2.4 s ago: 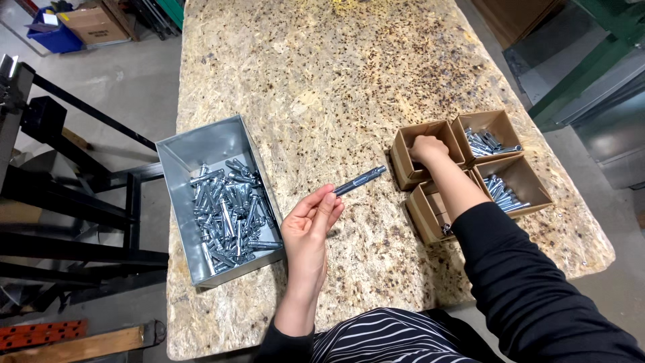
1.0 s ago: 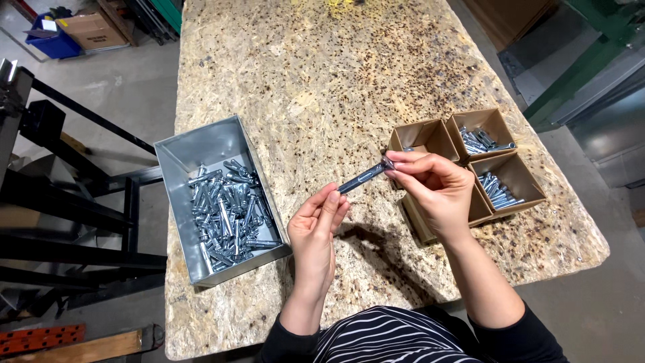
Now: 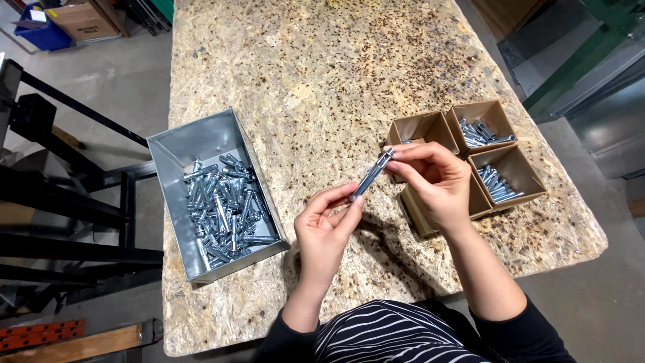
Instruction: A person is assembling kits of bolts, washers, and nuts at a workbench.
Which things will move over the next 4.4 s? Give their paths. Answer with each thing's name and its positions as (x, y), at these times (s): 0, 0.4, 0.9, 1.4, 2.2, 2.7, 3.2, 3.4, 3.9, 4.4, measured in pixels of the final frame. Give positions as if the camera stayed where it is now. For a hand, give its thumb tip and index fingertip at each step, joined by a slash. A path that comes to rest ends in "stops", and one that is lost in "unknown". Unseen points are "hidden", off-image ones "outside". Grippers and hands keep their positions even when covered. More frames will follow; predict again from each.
steel anchor bolt with sleeve: (371, 175) (371, 178) (360, 172) (357, 172) (356, 174) (364, 178) stops
small steel washer: (388, 153) (384, 161) (372, 154) (369, 152) (368, 154) (379, 159) (381, 161) (381, 161) (381, 162) hidden
small steel hex nut: hidden hidden hidden hidden hidden (397, 147) (387, 156) stops
left hand: (367, 203)/(359, 184) (368, 202)/(355, 182) (355, 196)/(346, 177) (353, 197)/(342, 178) (349, 198)/(338, 179) (357, 201)/(346, 183) (359, 203)/(348, 183) (358, 202)/(346, 183) (358, 203)/(348, 185) (358, 201)/(351, 184)
right hand: (389, 164)/(397, 154) (383, 173)/(390, 163) (446, 205)/(453, 202) (436, 200)/(441, 189) (446, 196)/(440, 193) (401, 152)/(397, 132) (387, 166)/(377, 156) (383, 163)/(378, 159) (383, 167)/(380, 161) (383, 156)/(383, 159)

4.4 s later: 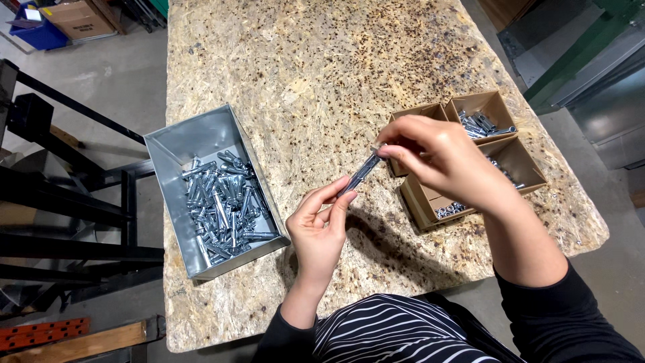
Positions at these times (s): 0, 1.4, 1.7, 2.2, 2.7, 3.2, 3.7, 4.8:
small steel hex nut: (381, 148) hidden (386, 148) (386, 151) (392, 160) (390, 160) (389, 160) (392, 166)
left hand: (356, 194)/(348, 177) (355, 196)/(348, 179) (354, 197)/(350, 180) (354, 195)/(347, 179) (352, 193)/(345, 175) (344, 192)/(336, 172) (343, 184)/(330, 163) (347, 185)/(333, 165)
right hand: (380, 148)/(380, 151) (371, 142)/(386, 156) (405, 137)/(381, 125) (386, 147)/(390, 166) (395, 155)/(393, 167) (402, 151)/(388, 149) (403, 153)/(387, 154) (401, 169)/(396, 145)

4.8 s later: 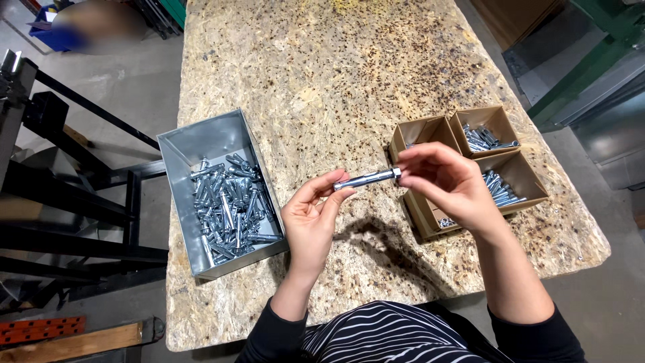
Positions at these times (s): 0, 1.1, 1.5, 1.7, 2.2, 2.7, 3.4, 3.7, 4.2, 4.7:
steel anchor bolt with sleeve: (367, 179) (369, 175) (368, 178) (368, 178) (367, 178) (367, 175) (255, 181) hidden hidden hidden
left hand: (352, 190)/(340, 170) (343, 179)/(329, 154) (347, 179)/(336, 159) (347, 179)/(338, 159) (346, 180)/(337, 160) (345, 181)/(335, 161) (253, 207)/(251, 196) (213, 214)/(212, 215) (218, 220)/(214, 227) (255, 201)/(244, 194)
right hand: (406, 177)/(401, 154) (401, 178)/(398, 165) (402, 177)/(396, 172) (400, 178)/(396, 176) (400, 178)/(395, 177) (399, 172)/(392, 171) (329, 173)/(319, 162) (348, 168)/(340, 163) (366, 172)/(356, 169) (395, 170)/(386, 168)

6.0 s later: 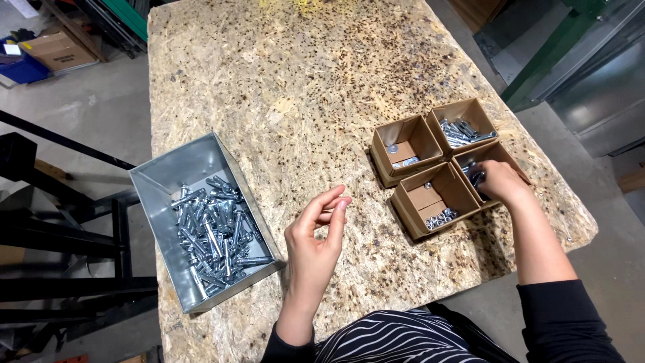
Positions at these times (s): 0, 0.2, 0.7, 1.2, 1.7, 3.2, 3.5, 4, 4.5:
slotted steel sleeve: hidden hidden hidden hidden hidden hidden hidden (452, 110) (421, 126)
right hand: (485, 190)/(466, 176) (489, 189)/(468, 178) (477, 191)/(466, 186) (478, 193)/(466, 179) (504, 181)/(497, 172) (457, 122)/(458, 115) (438, 122)/(443, 120) (466, 113)/(470, 108) (428, 138)/(415, 129)

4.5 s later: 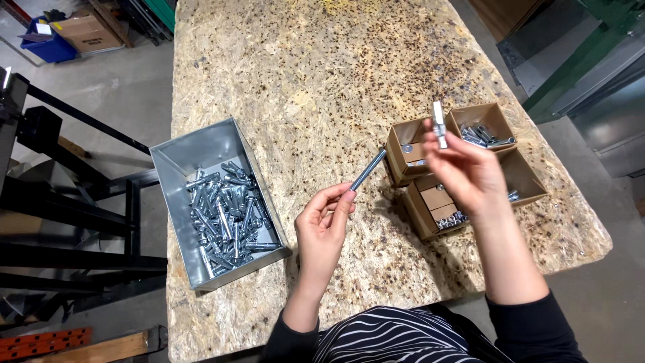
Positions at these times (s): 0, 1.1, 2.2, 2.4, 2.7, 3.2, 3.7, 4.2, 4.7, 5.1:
threaded steel bolt: (367, 170) (366, 181) (369, 183) (370, 182) (371, 182) (364, 185) (356, 183) (360, 179) (367, 174) (377, 175)
slotted steel sleeve: (439, 124) (413, 155) (368, 184) (368, 183) (369, 183) (362, 186) (354, 184) (357, 180) (365, 175) (375, 177)
small steel washer: hidden hidden hidden hidden hidden hidden hidden (409, 140) (391, 158) (393, 156)
left hand: (355, 196)/(353, 184) (349, 201)/(349, 187) (346, 199)/(344, 188) (347, 198)/(344, 187) (347, 198)/(344, 187) (342, 201)/(337, 190) (332, 200)/(328, 188) (336, 192)/(332, 182) (342, 191)/(341, 181) (360, 199)/(357, 185)
right hand: (446, 137)/(433, 127) (424, 161)/(415, 144) (451, 139)/(454, 124) (439, 140)/(439, 129) (408, 146)/(415, 141) (405, 145)/(422, 145) (417, 146)/(426, 145) (405, 146)/(405, 140) (384, 164)/(395, 160) (392, 164)/(401, 156)

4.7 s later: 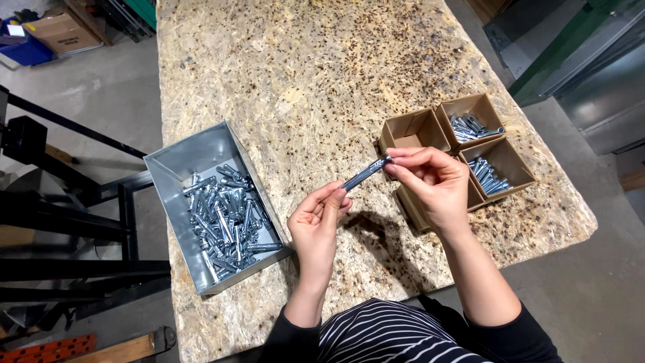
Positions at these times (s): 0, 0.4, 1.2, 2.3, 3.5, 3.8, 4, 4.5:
threaded steel bolt: (365, 174) (374, 174) (373, 173) (370, 173) (374, 179) stops
slotted steel sleeve: (363, 175) (372, 176) (371, 175) (368, 175) (372, 180) stops
small steel washer: (388, 158) (390, 156) (388, 159) (385, 159) (394, 166) (396, 170) stops
left hand: (342, 192)/(340, 182) (359, 199)/(356, 185) (355, 196)/(354, 184) stops
right hand: (381, 164)/(392, 161) (389, 164)/(398, 156) (426, 203)/(427, 191) (428, 201)/(425, 198) (407, 167)/(397, 152) (405, 168)/(400, 158) (406, 174)/(400, 159) (405, 172)/(396, 162)

